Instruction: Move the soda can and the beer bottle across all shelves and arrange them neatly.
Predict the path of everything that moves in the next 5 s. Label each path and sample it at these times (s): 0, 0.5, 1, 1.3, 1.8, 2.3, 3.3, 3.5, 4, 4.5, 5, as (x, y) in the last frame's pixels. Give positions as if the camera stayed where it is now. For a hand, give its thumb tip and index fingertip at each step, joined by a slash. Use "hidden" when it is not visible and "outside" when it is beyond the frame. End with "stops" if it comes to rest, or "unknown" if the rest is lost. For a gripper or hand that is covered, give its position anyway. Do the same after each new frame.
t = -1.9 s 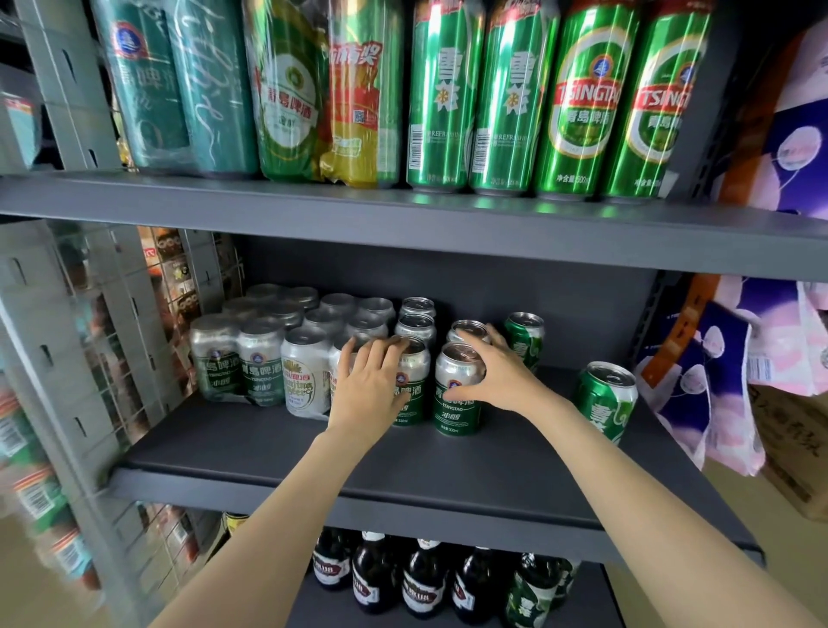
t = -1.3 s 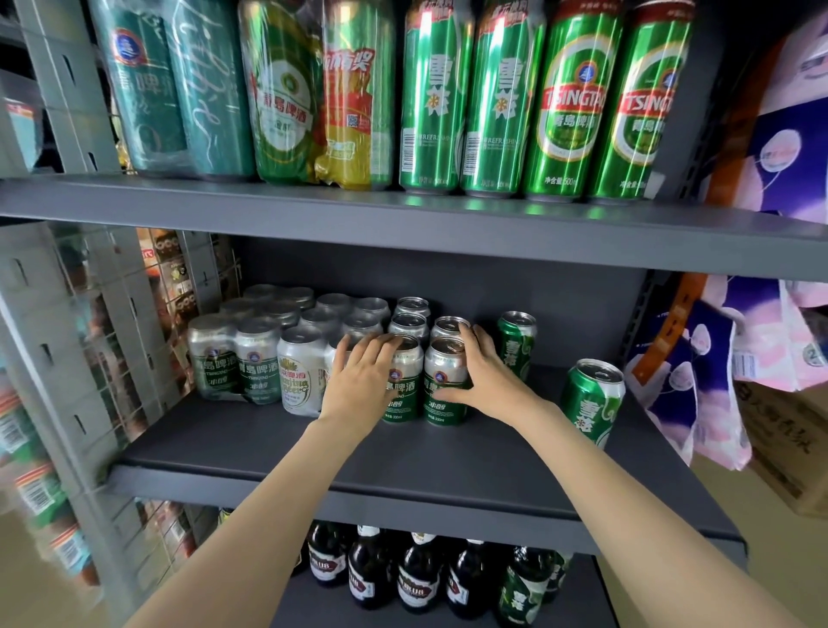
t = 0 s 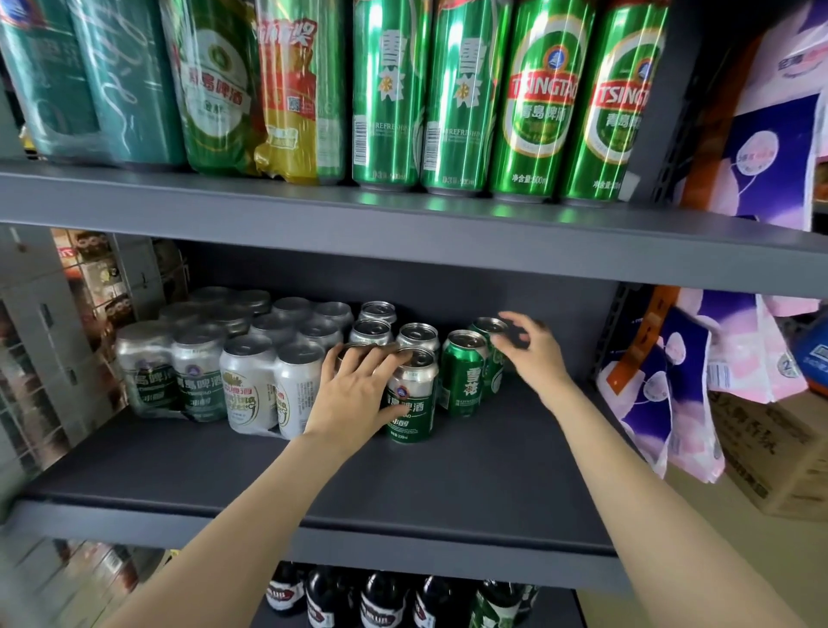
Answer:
green Snow can: (490, 352) (508, 366) (477, 410) (463, 404) (463, 402) (464, 402) (456, 402) stops
green Snow beer bottle: (497, 606) (497, 606) (497, 606) (497, 606) (497, 606) (497, 606) (497, 606) (497, 606) (497, 606) (504, 587) (503, 585)
green Snow beer bottle: (528, 601) (528, 601) (528, 601) (528, 601) (528, 601) (528, 601) (528, 601) (528, 601) (528, 601) (537, 563) (541, 561)
left hand: (403, 411)/(402, 352) (406, 409)/(399, 351) (408, 399)/(406, 337) (406, 403)/(404, 337) (407, 403)/(406, 339) (416, 410)/(405, 342) (337, 504)/(339, 482) (341, 495)/(339, 479) outside/(450, 609) outside/(469, 590) outside/(467, 601)
right hand: (491, 336)/(498, 314) (504, 351)/(507, 335) (470, 410)/(481, 367) (454, 418)/(465, 360) (444, 404)/(462, 338) (452, 423)/(470, 357) (478, 503)/(502, 424) (470, 544)/(477, 494) outside/(580, 622) (516, 619)/(538, 553) (519, 602)/(534, 556)

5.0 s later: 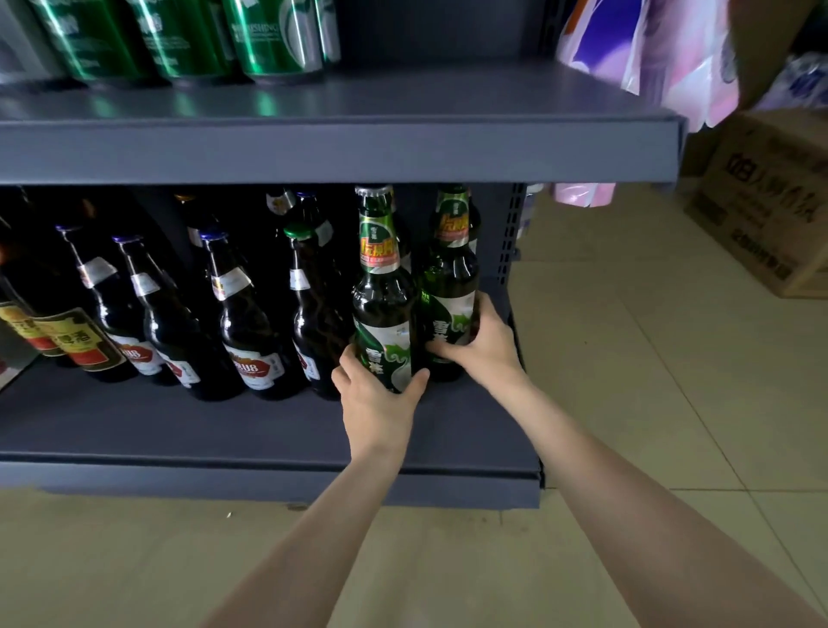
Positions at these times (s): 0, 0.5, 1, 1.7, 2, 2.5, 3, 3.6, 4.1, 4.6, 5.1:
green Snow beer bottle: (449, 285) (481, 298) (467, 317) (438, 278) stops
green Snow beer bottle: hidden (457, 234) (457, 234) (457, 234) (457, 234) (463, 228) (474, 240) (484, 247) (479, 251) (473, 241) (453, 240)
left hand: (426, 369)/(358, 342) (392, 393)/(360, 379) (393, 385)/(361, 356) (385, 380)/(365, 370) (460, 406)/(435, 388) (500, 416)/(450, 361) (510, 423)/(456, 370) (493, 416)/(459, 371) (403, 411)/(378, 399) (409, 406)/(376, 400) (415, 400)/(361, 368)
right hand: (428, 342)/(454, 298) (456, 360)/(484, 308) (441, 392)/(474, 321) (420, 353)/(447, 303) (481, 313)/(506, 287) (449, 312)/(474, 266) (451, 313)/(476, 271) (471, 324)/(497, 279) (478, 309)/(498, 291) (456, 317)/(478, 288) (456, 318)/(469, 291)

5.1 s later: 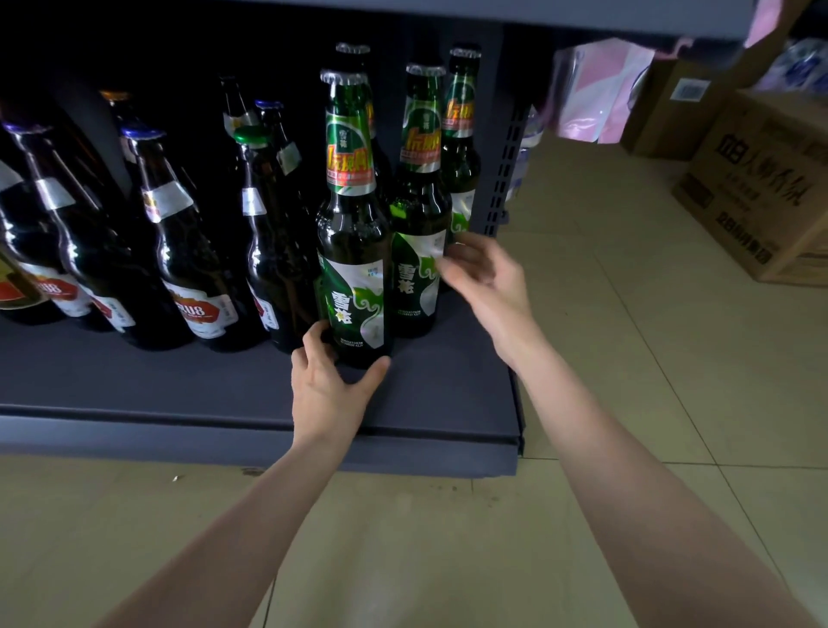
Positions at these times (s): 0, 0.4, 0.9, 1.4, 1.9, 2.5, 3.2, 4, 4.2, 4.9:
green Snow beer bottle: (353, 240) (354, 241) (357, 241) (359, 244) (390, 263) (476, 270) (476, 263) (477, 263) (477, 264) (374, 251)
green Snow beer bottle: (419, 218) (430, 224) (452, 226) (447, 214) stops
green Snow beer bottle: (375, 155) (375, 155) (375, 155) (375, 155) (375, 155) (360, 186) (374, 178) (389, 176) (389, 176) (363, 150)
left hand: (386, 358)/(327, 320) (371, 343)/(326, 320) (370, 343)/(327, 328) (339, 356)/(322, 335) (338, 346)/(327, 324) (390, 272)/(326, 252) (389, 270)/(342, 240) (400, 268)/(359, 232) (398, 269)/(360, 233) (280, 334)/(283, 345)
right hand: (437, 268)/(453, 241) (405, 309)/(437, 261) (425, 305)/(460, 256) (448, 297)/(491, 262) (344, 321)/(397, 265) (432, 333)/(486, 281) (432, 331)/(482, 273) (430, 334)/(480, 282) (432, 332)/(482, 280) (336, 308)/(390, 277)

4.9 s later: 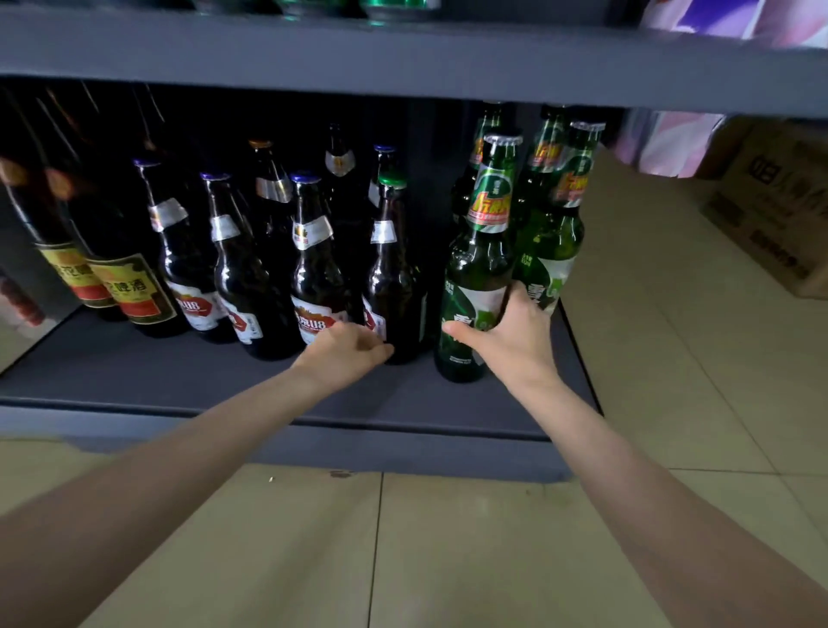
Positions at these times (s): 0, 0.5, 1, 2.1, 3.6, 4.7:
green Snow beer bottle: (477, 272) (467, 243) (466, 245) (479, 234) stops
brown U8 bottle with green cap: (392, 278) (392, 278) (392, 278) (392, 278) (492, 306) (493, 306)
brown U8 bottle with blue cap: (376, 201) (376, 201) (376, 201) (376, 201) (387, 240) (417, 231)
left hand: (389, 345)/(386, 355) (381, 333)/(374, 341) (454, 358)/(429, 318) (489, 322)/(435, 300) (422, 308)/(363, 286) (431, 280)/(386, 246)
right hand: (444, 322)/(487, 294) (435, 288)/(479, 269) (488, 319)/(506, 299) (500, 329)/(543, 292) (467, 338)/(502, 275) (469, 341)/(504, 268)

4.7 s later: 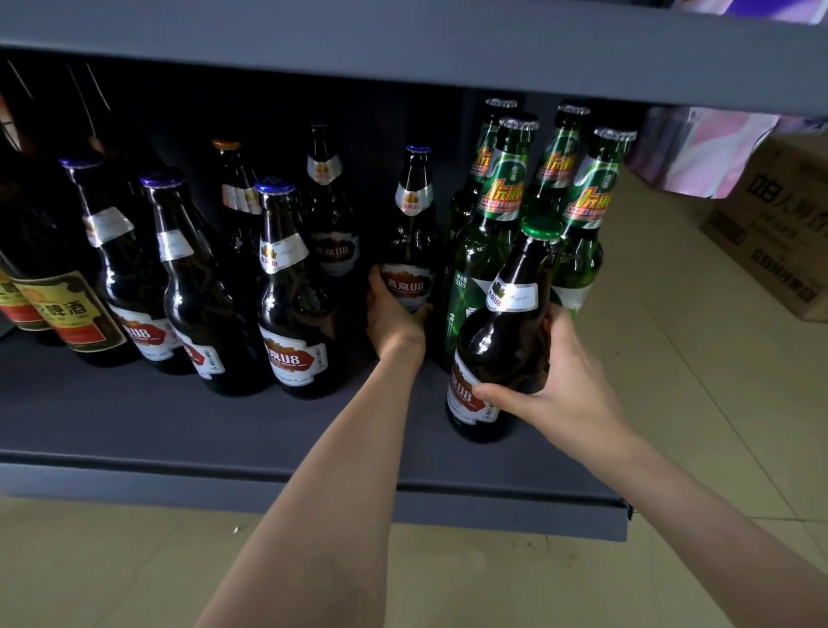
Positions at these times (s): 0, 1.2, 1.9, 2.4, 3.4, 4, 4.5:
green Snow beer bottle: (577, 246) (577, 246) (558, 265) stops
brown U8 bottle with green cap: (499, 343) (412, 317) (408, 289) (408, 284) (399, 282) stops
brown U8 bottle with blue cap: (410, 246) (413, 213) stops
brown U8 bottle with blue cap: (294, 304) (294, 304) (294, 304) (294, 304) (408, 338) (471, 335) (471, 335)
brown U8 bottle with blue cap: (203, 300) (203, 300) (203, 300) (203, 300) (203, 300) (203, 300) (228, 300)
left hand: (426, 302)/(375, 263) (422, 396)/(379, 329) (434, 357)/(368, 320) (421, 361)/(371, 316) (311, 349)/(289, 308) (294, 359)/(290, 313) (261, 356)/(180, 328)
right hand: (472, 384)/(513, 298) (478, 349)/(503, 314) (510, 365)/(558, 351) (516, 373)/(555, 358) (369, 363)/(423, 296) (327, 384)/(363, 315) (306, 263)/(363, 236)

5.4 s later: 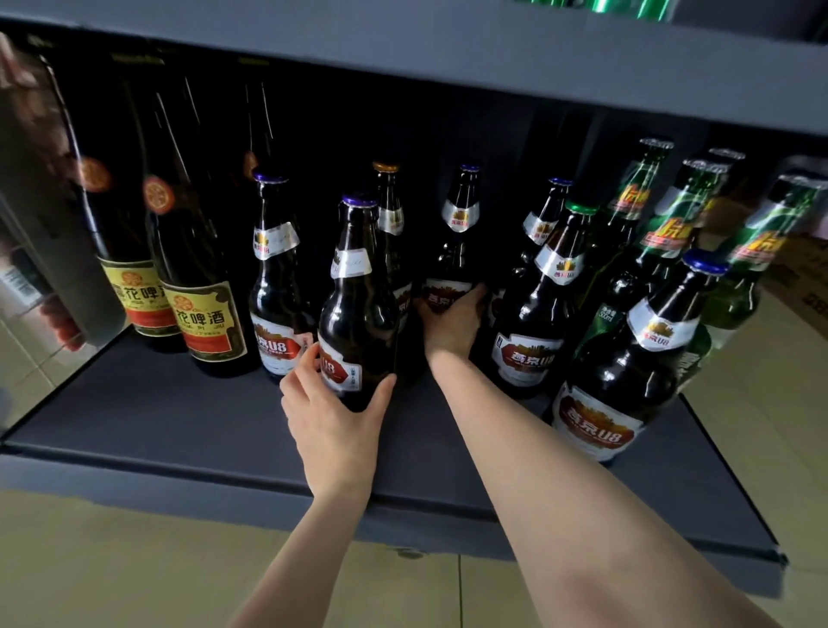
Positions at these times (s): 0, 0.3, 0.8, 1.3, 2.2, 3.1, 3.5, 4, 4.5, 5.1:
brown U8 bottle with blue cap: (624, 373) (624, 373) (624, 373) (612, 376) (454, 314) (454, 296) stops
brown U8 bottle with blue cap: (453, 259) (453, 261) (481, 245) stops
brown U8 bottle with blue cap: (356, 317) (357, 315) (350, 312) (351, 316) (354, 320) (358, 311) (361, 303) (364, 297) (371, 281) (373, 277)
left hand: (391, 378)/(317, 344) (393, 375)/(316, 341) (387, 386)/(314, 349) (386, 391)/(316, 349) (368, 399)/(320, 343) (372, 392)/(320, 350) (379, 384)/(325, 350) (383, 375)/(335, 345) (388, 361)/(342, 337) (394, 352)/(331, 326)
right hand: (417, 299)/(477, 278) (418, 329)/(476, 302) (547, 493)/(570, 475) (553, 426)/(612, 394) (422, 362)/(478, 338) (430, 344)/(479, 318) (437, 388)/(473, 344) stops

